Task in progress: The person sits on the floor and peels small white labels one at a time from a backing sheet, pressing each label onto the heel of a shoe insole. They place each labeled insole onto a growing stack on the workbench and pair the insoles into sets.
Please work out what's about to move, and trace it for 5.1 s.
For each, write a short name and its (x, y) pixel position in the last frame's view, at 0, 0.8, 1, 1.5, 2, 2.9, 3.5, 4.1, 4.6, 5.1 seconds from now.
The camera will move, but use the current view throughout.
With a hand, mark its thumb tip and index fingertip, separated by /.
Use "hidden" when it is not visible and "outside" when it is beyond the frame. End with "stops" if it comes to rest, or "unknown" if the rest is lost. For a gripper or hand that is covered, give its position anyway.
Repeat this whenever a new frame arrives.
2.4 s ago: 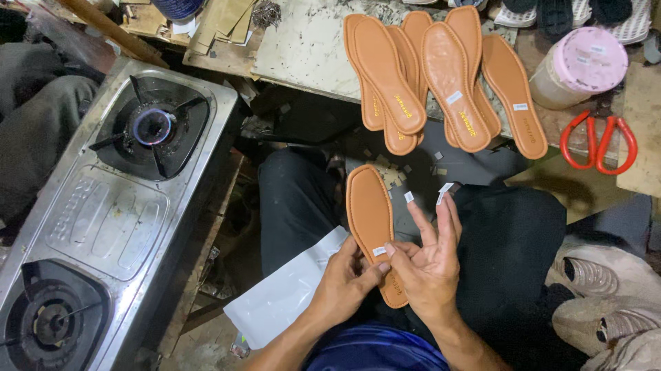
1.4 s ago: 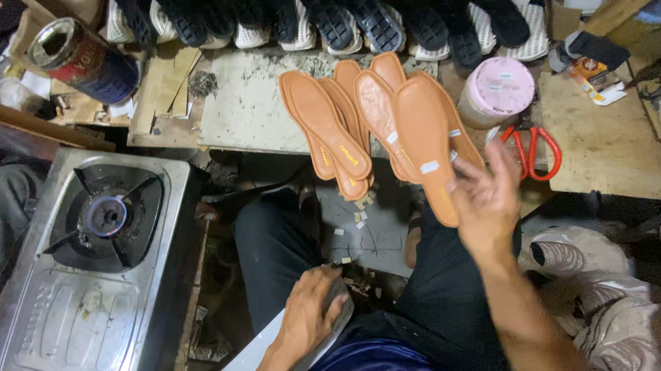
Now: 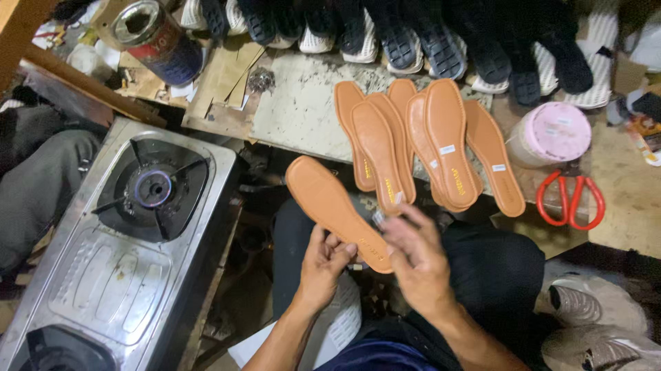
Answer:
tan insole: (337, 211) (357, 227) (363, 233) (444, 129) (447, 142) hidden hidden hidden hidden hidden
tan insole: (379, 155) (379, 155) (379, 155) (379, 155) (356, 236) (439, 138) (459, 132) stops
tan insole: (397, 142) (397, 142) (397, 142) (397, 142) (397, 142) (397, 142) (368, 142) (331, 233) (340, 235) (377, 223)
tan insole: hidden hidden hidden hidden (377, 149) (377, 149) (377, 149) (320, 214) (325, 205) (329, 243)
left hand: (353, 248)/(347, 224) (371, 271)/(367, 239) (371, 275)/(367, 239) (364, 281)/(362, 242) (346, 243)/(346, 225) (340, 246)/(340, 225) (340, 252)/(341, 236) (354, 254)/(353, 231) (369, 270)/(364, 240) (356, 262)/(356, 240)
right hand: (391, 244)/(392, 218) (376, 252)/(386, 220) (376, 249)/(395, 206) (448, 147)/(485, 105) (379, 241)/(389, 196) (448, 173)/(490, 124) (387, 187)/(386, 147) (374, 249)/(382, 210) (366, 254)/(376, 219) (400, 234)/(415, 205)

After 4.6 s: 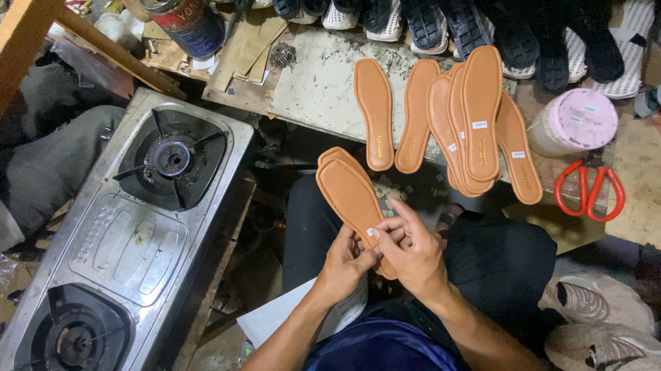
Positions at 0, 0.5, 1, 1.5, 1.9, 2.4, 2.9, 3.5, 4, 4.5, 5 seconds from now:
tan insole: (356, 209) (393, 201) (327, 191) (342, 194) (349, 192) hidden hidden (504, 166) stops
tan insole: (347, 170) (347, 211) (356, 209) (373, 211) (386, 219) (374, 208) (521, 136) (518, 153) stops
white label backing sheet: (294, 314) (294, 314) (294, 314) (294, 314) (294, 314) (294, 314) (294, 314) (317, 307) (337, 293) (335, 299) (334, 306)
left hand: (379, 251)/(377, 222) (367, 242)/(368, 221) (372, 246)/(375, 221) (386, 257)/(388, 226) (383, 258)/(358, 208) (381, 251)/(352, 199) (379, 256)/(383, 224) (326, 280)/(323, 258) (352, 277)/(354, 260) (366, 281)/(374, 263) (369, 276)/(375, 259)
right hand: (378, 234)/(390, 200) (413, 218)/(430, 189) (397, 238)/(398, 231) (386, 239)/(391, 232) (392, 242)/(398, 215) (372, 279)/(384, 227) (500, 199)/(526, 160) (360, 279)/(363, 250) (373, 269)/(372, 245) (375, 265)/(376, 256) (379, 267)/(381, 258)

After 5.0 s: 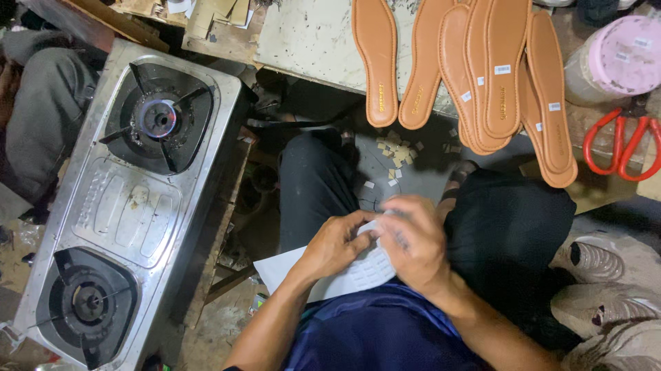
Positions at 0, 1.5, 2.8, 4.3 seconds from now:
tan insole: (423, 64) (423, 64) (366, 157) (549, 68)
white label backing sheet: (330, 268) (312, 262) (307, 257) (307, 257)
left hand: (370, 236)/(377, 219) (354, 237)/(361, 212) (366, 196)/(364, 163) (375, 133)/(363, 112)
right hand: (380, 228)/(382, 218) (396, 190)/(402, 161) (396, 193)/(405, 159) (592, 75)/(650, 26)

